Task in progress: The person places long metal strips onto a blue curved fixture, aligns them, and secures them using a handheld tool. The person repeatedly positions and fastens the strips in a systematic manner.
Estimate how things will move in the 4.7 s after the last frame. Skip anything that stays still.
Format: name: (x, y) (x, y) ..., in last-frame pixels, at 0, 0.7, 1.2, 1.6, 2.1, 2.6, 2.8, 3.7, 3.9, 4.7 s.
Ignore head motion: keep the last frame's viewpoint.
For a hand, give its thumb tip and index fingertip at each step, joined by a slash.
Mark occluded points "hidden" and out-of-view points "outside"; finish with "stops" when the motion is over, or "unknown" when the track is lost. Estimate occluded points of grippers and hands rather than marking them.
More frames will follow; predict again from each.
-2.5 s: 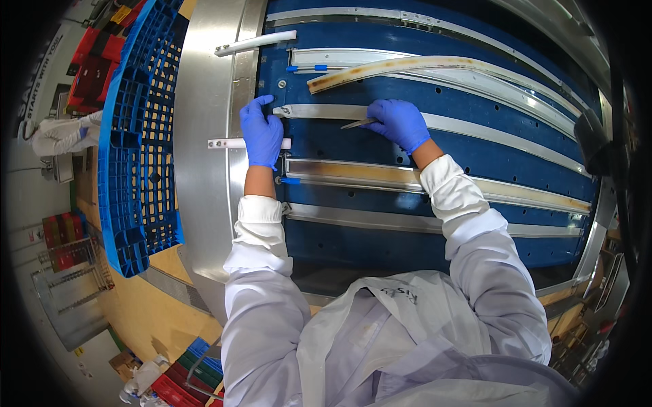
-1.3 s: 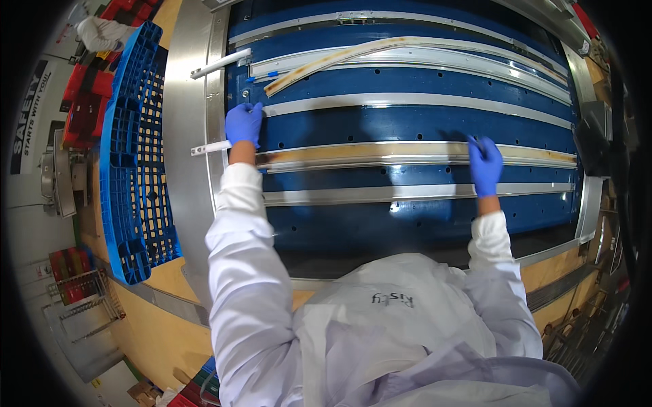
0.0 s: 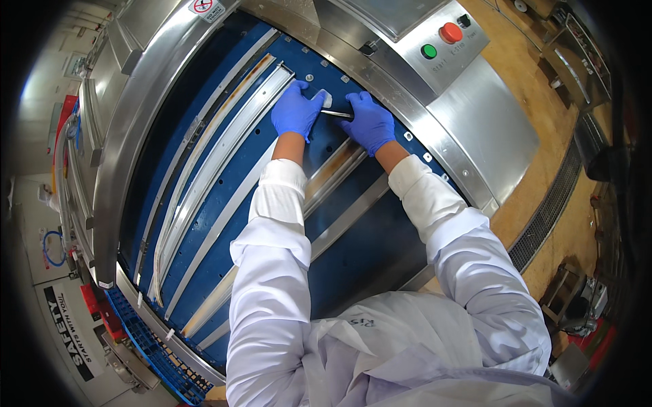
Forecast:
long flat silver metal strip: (233, 203) (233, 206) (238, 204) (238, 204) (238, 201) (239, 200) (238, 200) (241, 198) (237, 204) (220, 226)
left hand: (316, 92)/(300, 86) (317, 123)/(311, 98) (332, 112)/(324, 99) (331, 109)/(319, 100) (330, 107)/(318, 99) (329, 114)/(317, 101) (327, 113)/(317, 99) (322, 112)/(317, 97) (323, 109)/(318, 103) (323, 109)/(325, 102)
right hand: (341, 121)/(349, 102) (338, 109)/(345, 101) (341, 107)/(346, 101) (341, 108)/(346, 97) (338, 105)/(344, 98) (337, 109)/(343, 99) (339, 106)/(343, 97) (344, 104)/(346, 96) (346, 103)/(347, 97) (343, 105)/(337, 93)

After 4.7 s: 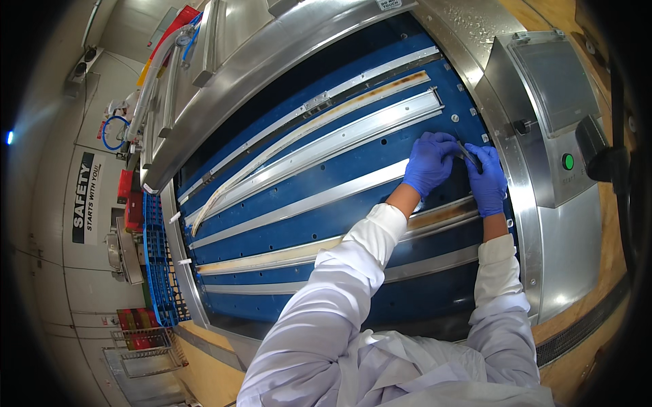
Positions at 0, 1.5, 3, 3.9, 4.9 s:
long white strip with brown stains: (277, 147) (277, 147) (277, 147) (222, 198) (151, 308)
long flat silver metal strip: (301, 206) (318, 190) (311, 199) (339, 205) (339, 205)
small flat metal hand tool: (468, 154) (462, 134) (462, 140) (463, 143) hidden
left hand: (454, 154)/(459, 149) (456, 149)/(457, 139) (452, 153)/(455, 140) (306, 135)/(296, 136) (202, 272)/(195, 266)
right hand: (471, 159)/(471, 145) (463, 144)/(469, 145) (466, 147)/(471, 146) (463, 144)/(459, 140) (337, 170)/(353, 136)

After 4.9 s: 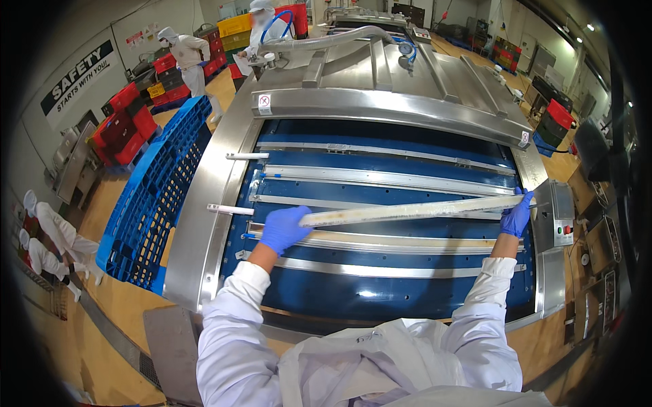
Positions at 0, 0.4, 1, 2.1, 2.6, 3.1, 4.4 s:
long white strip with brown stains: (413, 211) (368, 196) (384, 179) (370, 169) (404, 178) (407, 175) (433, 171)
small flat metal hand tool: hidden hidden hidden (420, 182) (422, 182) (454, 181) (531, 200)
left hand: (315, 228)/(309, 217) (273, 211)/(266, 196) (288, 177)/(288, 167) (273, 174)/(256, 169) (268, 175)/(254, 171) (266, 173)/(253, 167) (270, 171)/(256, 166)
right hand: (532, 191)/(523, 186) (527, 185)/(521, 184) (527, 200)/(520, 208) (419, 192)/(424, 178) (418, 186)/(423, 180) (448, 188)/(459, 184) (526, 199)/(534, 203)

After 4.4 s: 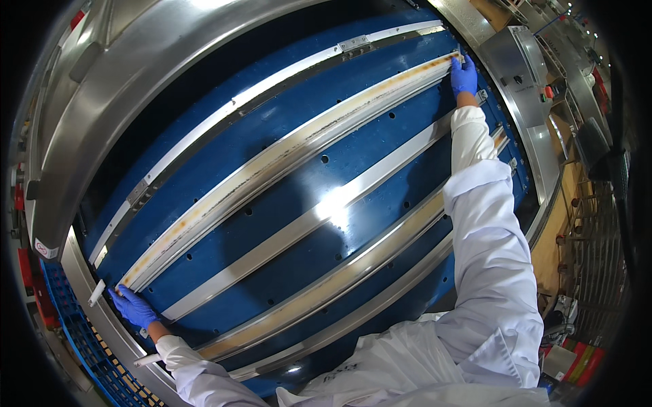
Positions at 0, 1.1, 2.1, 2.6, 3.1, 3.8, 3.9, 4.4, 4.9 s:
long white strip with brown stains: (295, 137) (216, 192) (219, 190) (221, 185) (218, 190) (245, 167) (257, 156) (293, 144) (239, 227)
small flat metal hand tool: (459, 53) hidden hidden hidden hidden (413, 56) (360, 75) (308, 95) (252, 367)
left hand: (119, 285)/(108, 289) (114, 298)/(114, 306) (104, 295)/(106, 300) (108, 294)/(107, 298) (109, 300)/(103, 302) (168, 256)/(143, 233) (181, 238)/(159, 213) (192, 223)/(160, 211) (255, 354)/(243, 333)
right hand: (453, 55)/(464, 55) (438, 42)/(441, 45) (442, 44)/(443, 46) (444, 46)/(445, 43) (443, 49)/(447, 49) (412, 54)/(411, 44) (364, 83)/(361, 70) (314, 123)/(317, 95) (292, 387)/(255, 370)

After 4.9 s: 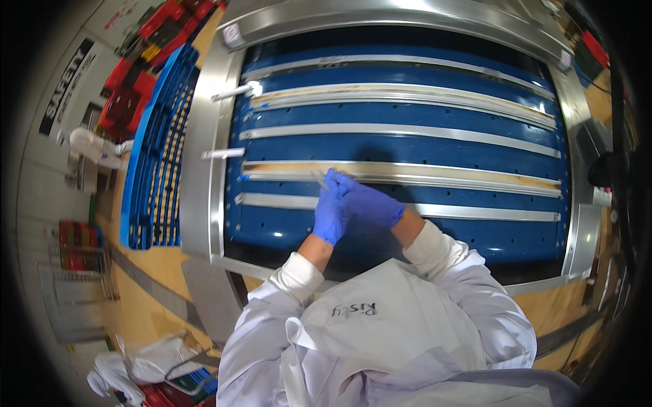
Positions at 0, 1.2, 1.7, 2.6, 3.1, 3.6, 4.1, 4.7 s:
long white strip with brown stains: (407, 89) (377, 91) (375, 92) (377, 91) (378, 90) (379, 92) (378, 92) (388, 92)
small flat metal hand tool: (322, 182) (254, 108) (247, 108) (257, 107) (257, 108) (260, 107) (263, 107) (271, 103)
left hand: (332, 178)/(333, 169) (247, 114)/(249, 111) (244, 108)/(243, 110) (251, 109)/(250, 107) (253, 105)/(252, 106) (255, 107)/(253, 107) (260, 107)/(258, 107) (265, 105)/(264, 104)
right hand: (338, 205)/(324, 182) (270, 114)/(264, 101) (270, 111)/(261, 103) (270, 114)/(261, 101) (278, 108)/(271, 98) (278, 109)/(271, 99) (278, 110)/(271, 96) (326, 105)/(327, 82)

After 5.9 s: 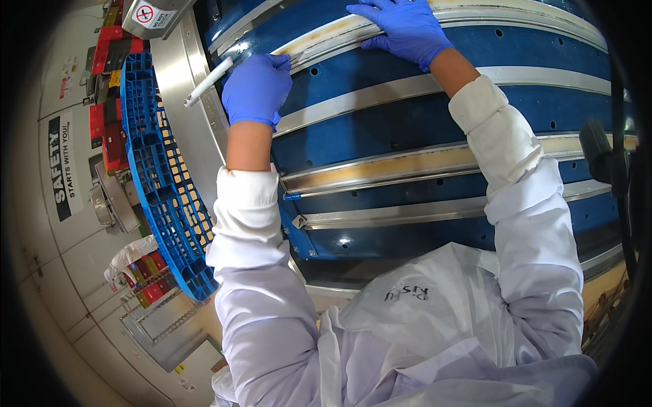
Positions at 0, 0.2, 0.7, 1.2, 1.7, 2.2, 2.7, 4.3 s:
small flat metal hand tool: (292, 61) (291, 58) (303, 51) (259, 83) (313, 62) (322, 49) (336, 43) (362, 33)
left hand: (288, 63)/(281, 65) (290, 59)/(283, 62) (300, 54)/(292, 56) (255, 84)/(254, 81) (302, 70)/(302, 63) (311, 51)/(309, 47) (330, 48)/(327, 43) (351, 37)/(347, 33)

